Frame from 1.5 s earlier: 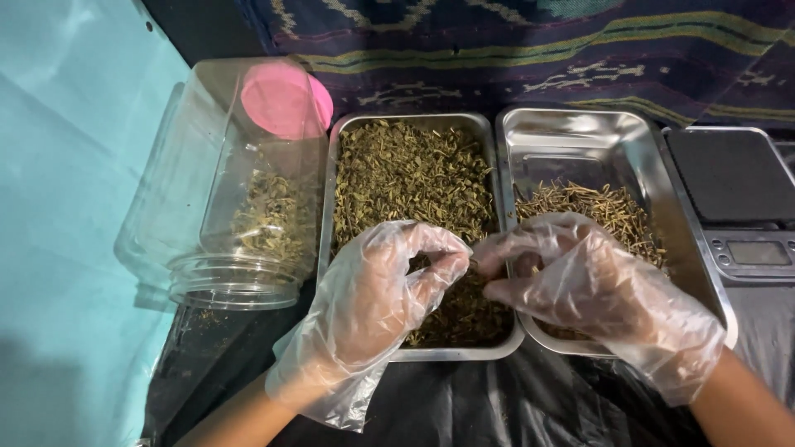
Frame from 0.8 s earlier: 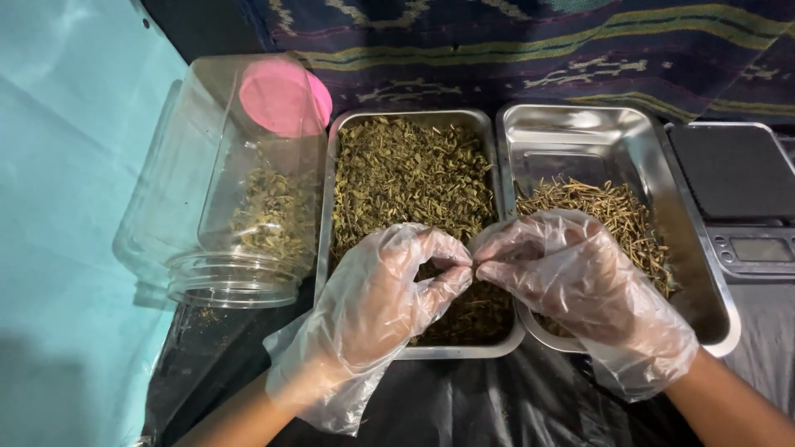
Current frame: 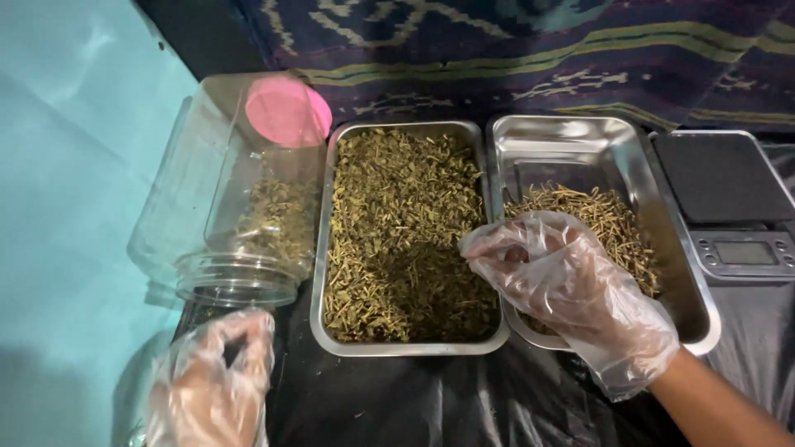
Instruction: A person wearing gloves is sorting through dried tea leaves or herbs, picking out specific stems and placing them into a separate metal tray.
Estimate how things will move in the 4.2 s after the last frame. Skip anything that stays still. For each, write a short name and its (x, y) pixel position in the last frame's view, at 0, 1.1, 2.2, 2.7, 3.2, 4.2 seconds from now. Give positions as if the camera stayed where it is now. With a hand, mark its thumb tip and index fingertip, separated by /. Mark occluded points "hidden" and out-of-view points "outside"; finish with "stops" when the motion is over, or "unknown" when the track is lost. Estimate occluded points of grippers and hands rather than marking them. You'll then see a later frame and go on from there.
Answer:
small dried tea sprig: hidden hidden (466, 267) (462, 258) (456, 243) (419, 319)
left hand: (254, 338)/(261, 323) (420, 197)/(424, 191) (452, 265)/(454, 230) (445, 256)/(442, 246) (438, 245)/(436, 237) (401, 332)/(396, 338)
right hand: (526, 227)/(473, 238) (468, 283)/(427, 276) (526, 227)/(474, 261) (489, 253)/(477, 243) (483, 248)/(479, 243) (492, 231)/(490, 224)

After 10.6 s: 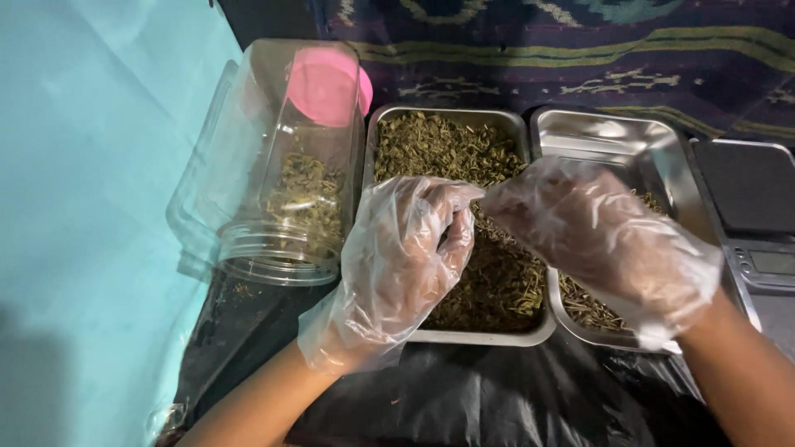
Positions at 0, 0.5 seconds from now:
right hand: (528, 207)/(493, 203) (546, 248)/(494, 226)

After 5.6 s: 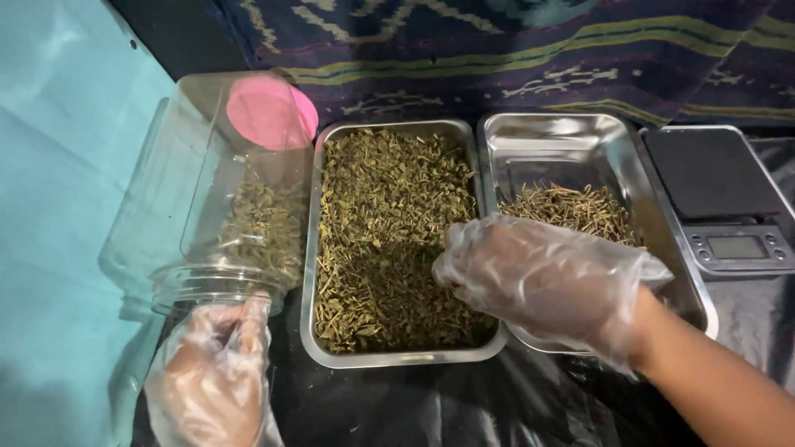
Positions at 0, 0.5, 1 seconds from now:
left hand: (239, 326)/(247, 318) (299, 344)/(299, 384) (450, 262)/(442, 244)
right hand: (521, 267)/(458, 271) (516, 239)/(463, 234) (573, 173)/(512, 188)

